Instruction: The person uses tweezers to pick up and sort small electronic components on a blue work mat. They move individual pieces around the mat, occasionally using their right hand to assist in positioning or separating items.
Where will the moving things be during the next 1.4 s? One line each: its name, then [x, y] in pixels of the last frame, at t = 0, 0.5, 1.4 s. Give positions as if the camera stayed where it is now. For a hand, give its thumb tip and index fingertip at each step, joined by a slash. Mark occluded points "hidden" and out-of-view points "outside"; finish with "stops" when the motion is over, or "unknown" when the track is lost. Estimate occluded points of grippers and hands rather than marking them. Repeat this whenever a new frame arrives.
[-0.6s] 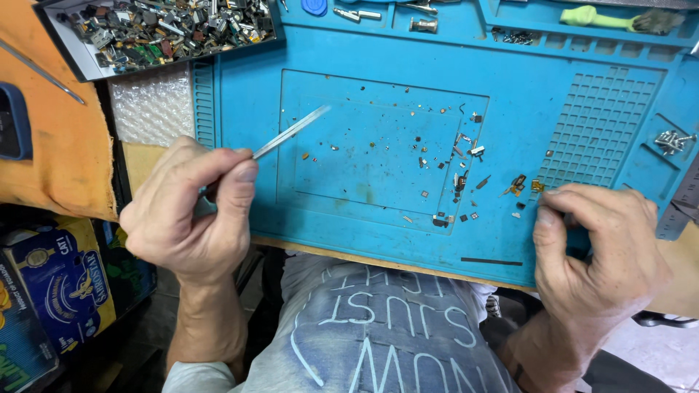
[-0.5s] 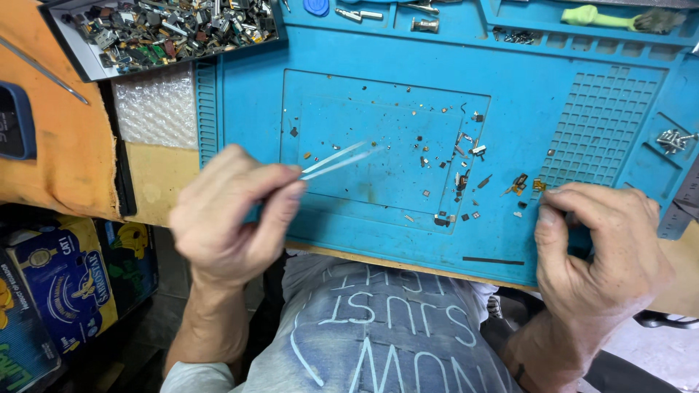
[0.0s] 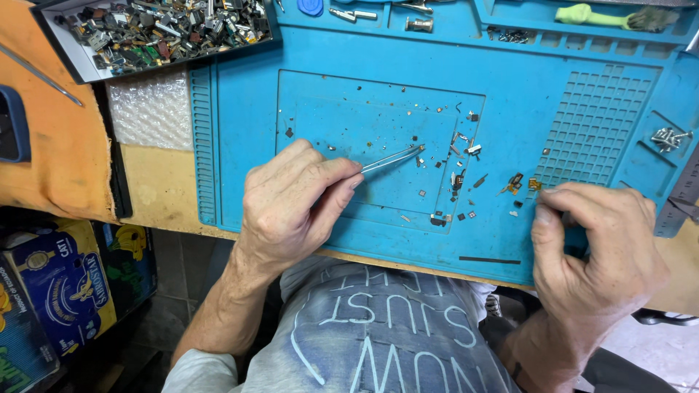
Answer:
metal tweezers: [374, 167] [149, 76] [411, 167]
tiny dark electronic component: [422, 147] [185, 30] hidden
left hand: [358, 174]/[354, 169] [137, 103]/[138, 102] [396, 179]/[391, 173]

